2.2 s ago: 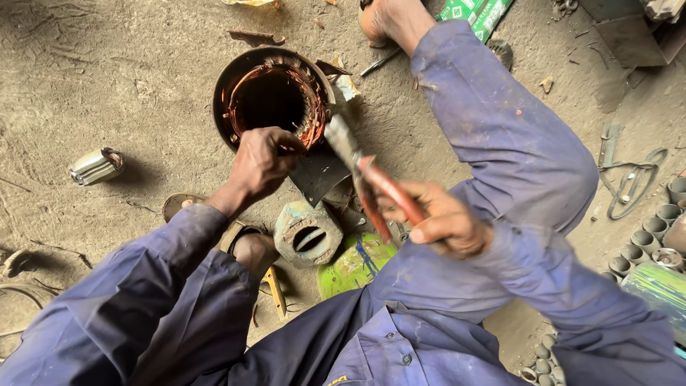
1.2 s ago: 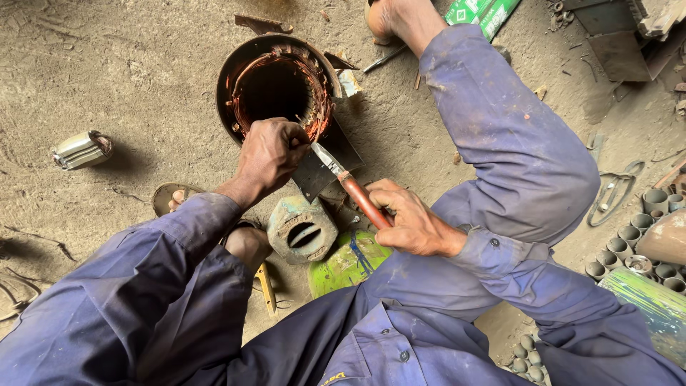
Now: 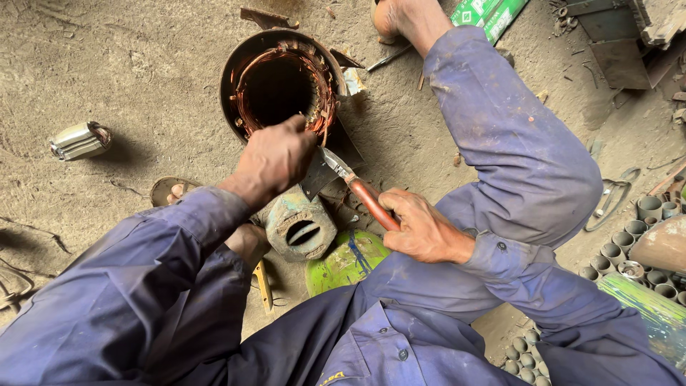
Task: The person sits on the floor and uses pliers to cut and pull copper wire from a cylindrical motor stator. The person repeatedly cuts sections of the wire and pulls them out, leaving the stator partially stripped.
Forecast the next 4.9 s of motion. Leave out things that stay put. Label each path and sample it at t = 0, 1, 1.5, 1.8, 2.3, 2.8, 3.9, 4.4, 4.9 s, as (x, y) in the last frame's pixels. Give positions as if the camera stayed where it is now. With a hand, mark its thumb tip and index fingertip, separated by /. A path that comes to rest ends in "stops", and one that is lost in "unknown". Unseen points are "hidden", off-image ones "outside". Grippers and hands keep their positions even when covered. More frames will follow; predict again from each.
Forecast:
red-handled pliers: (355, 184) (464, 181) (352, 146) (345, 149) (322, 131) (320, 130) (302, 169) (299, 173) (293, 172)
left hand: (307, 149)/(305, 148) (299, 139)/(300, 127) (298, 107)/(298, 116) (289, 102)/(289, 107) (289, 103)/(284, 108) (285, 103)/(282, 110) (271, 121)/(273, 126) (280, 135)/(277, 134) (206, 198)/(249, 154)
right hand: (389, 236)/(391, 216) (488, 269)/(465, 197) (380, 192)/(370, 180) (376, 194)/(366, 182) (355, 170)/(348, 161) (343, 158)/(332, 148) (326, 211)/(300, 180) (317, 213)/(305, 197) (314, 219)/(304, 202)

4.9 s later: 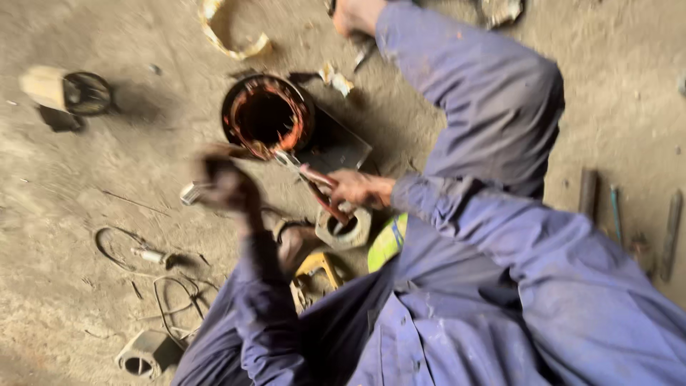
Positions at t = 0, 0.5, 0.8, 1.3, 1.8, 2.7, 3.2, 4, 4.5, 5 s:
red-handled pliers: (307, 175) (326, 152) (315, 165) (305, 171) (299, 166) (299, 165) (294, 163) (325, 129) (391, 78) (374, 67)
cut strand of copper wire: (230, 151) (208, 162) (198, 167) stops
left hand: (191, 192)/(214, 162) (202, 155)/(197, 150) (259, 145)/(259, 147) (249, 151)/(252, 152) (257, 152)/(258, 155) (256, 157)/(258, 158) (263, 157)/(264, 156) (298, 166)/(298, 163) (332, 207)/(323, 188) (284, 288)/(292, 251)
right hand: (332, 207)/(327, 197) (345, 189)/(342, 177) (340, 196)/(323, 173) (336, 195)/(312, 180) (324, 184)/(321, 186) (331, 176)/(318, 170) (320, 176)/(309, 170) (354, 154)/(350, 145) (396, 103)/(375, 78) (404, 114)/(395, 93)

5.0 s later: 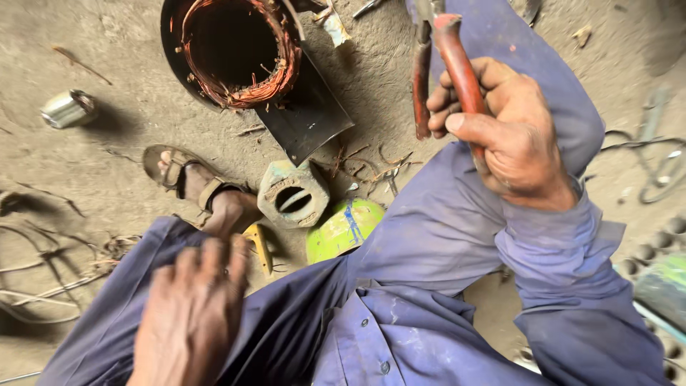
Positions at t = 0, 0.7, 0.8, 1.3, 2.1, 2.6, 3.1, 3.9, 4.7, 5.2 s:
red-handled pliers: (439, 43) (398, 62) (397, 64) (385, 64) (337, 1) (311, 67) (306, 71) (318, 76) (304, 55) (321, 78)
left hand: (224, 284)/(238, 235) (291, 300)/(310, 275) (298, 301)/(322, 281) (343, 306)/(355, 299) (415, 304)/(380, 297) (396, 319)/(389, 305) (370, 306)/(375, 309) (324, 296)/(304, 269) (328, 296)/(312, 266) (276, 283)/(272, 252)
right hand: (458, 122)/(447, 86) (428, 137)/(419, 101) (428, 137)/(418, 102) (418, 130)/(415, 101) (393, 59)/(383, 10) (342, 83)/(330, 55) (329, 64)/(319, 46) (338, 72)/(332, 53) (314, 27)/(306, 12) (348, 78)/(346, 66)

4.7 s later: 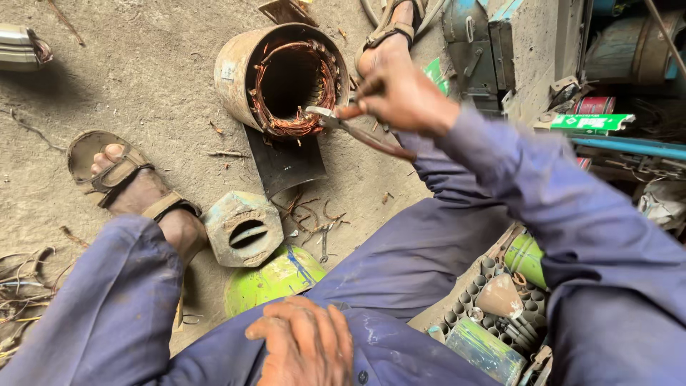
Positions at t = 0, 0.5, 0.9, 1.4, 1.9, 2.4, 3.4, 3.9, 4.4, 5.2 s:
red-handled pliers: (345, 118) (344, 137) (340, 131) (351, 146) (405, 160) (400, 173) (394, 169) (358, 148) (342, 134) (327, 138)
left hand: (324, 324)/(308, 294) (305, 302)/(304, 271) (271, 281)/(271, 263) (269, 236)/(261, 209) (278, 128)/(270, 105) (271, 104)/(271, 90) (279, 117)/(294, 94) (275, 115)/(280, 92) (282, 118)/(286, 92) (232, 60)/(236, 58)
right hand: (364, 105)/(360, 93) (367, 146)/(365, 137) (364, 144)/(362, 133) (365, 156)/(365, 143) (411, 181)/(416, 170) (406, 196)/(413, 181) (403, 197)/(408, 180) (375, 154)/(373, 155) (353, 129)/(365, 132) (350, 155)/(348, 144)

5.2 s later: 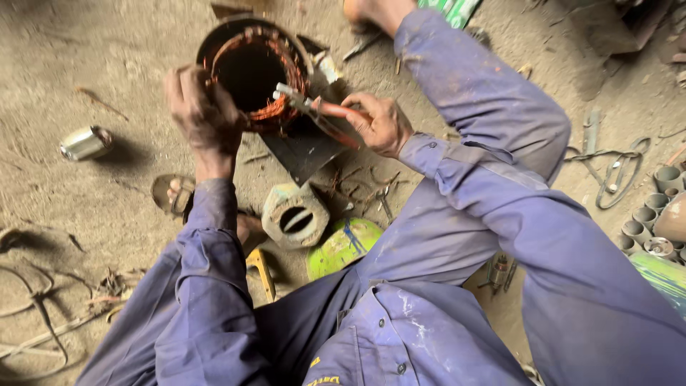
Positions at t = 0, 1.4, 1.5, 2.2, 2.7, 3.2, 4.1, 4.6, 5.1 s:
red-handled pliers: (317, 110) (296, 102) (288, 110) (328, 98) (339, 135) (337, 146) (340, 153) (342, 185) (331, 184)
left hand: (209, 79)/(209, 76) (207, 79)/(200, 70) (206, 79)/(200, 70) (239, 80)/(214, 62) (244, 87)/(245, 61) (255, 86)/(232, 41) (263, 111)/(273, 103) (279, 179)/(290, 155) (292, 167)/(294, 137)
right hand: (345, 118)/(345, 106) (302, 115)/(319, 130) (302, 136)/(312, 138) (348, 117)/(336, 103) (359, 160)/(374, 154) (355, 168)/(370, 157) (362, 175)/(370, 167) (364, 205)/(368, 192) (368, 208)/(349, 183)

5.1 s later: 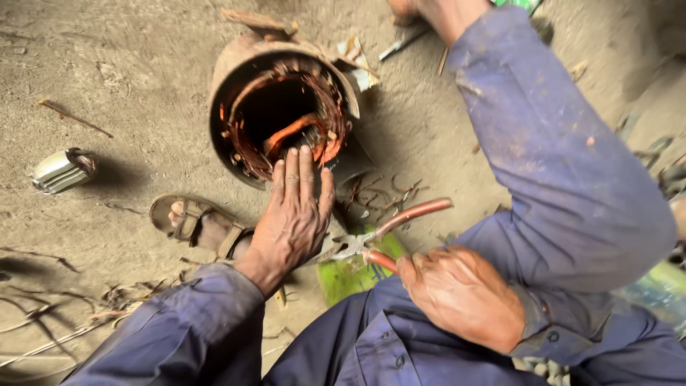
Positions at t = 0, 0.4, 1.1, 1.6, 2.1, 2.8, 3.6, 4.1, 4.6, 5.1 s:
red-handled pliers: (370, 246) (373, 245) (375, 245) (375, 249) (372, 249) (356, 255) (350, 247) (356, 253) (355, 271) (357, 264)
cylindrical motor stator with copper windings: (282, 114) (279, 112) (281, 114) (276, 106) (273, 101) (270, 97) (280, 102) (279, 108) (283, 106) (285, 106)
left hand: (318, 207)/(320, 168) (312, 147)/(306, 142) (339, 193)/(335, 173) (349, 208)/(342, 182) (345, 204)/(326, 188) (325, 162)/(322, 178) (295, 117)/(301, 120) (242, 125)/(241, 112) (242, 85)/(227, 83) (243, 84)/(224, 78)
right hand: (412, 282)/(390, 248) (412, 278)/(417, 271) (416, 283)/(420, 272) (418, 291)/(417, 268) (415, 296)/(415, 270) (399, 305)/(400, 281) (393, 291)/(388, 264) (398, 290)/(366, 249) (410, 319)/(403, 293) (410, 313)/(399, 278)

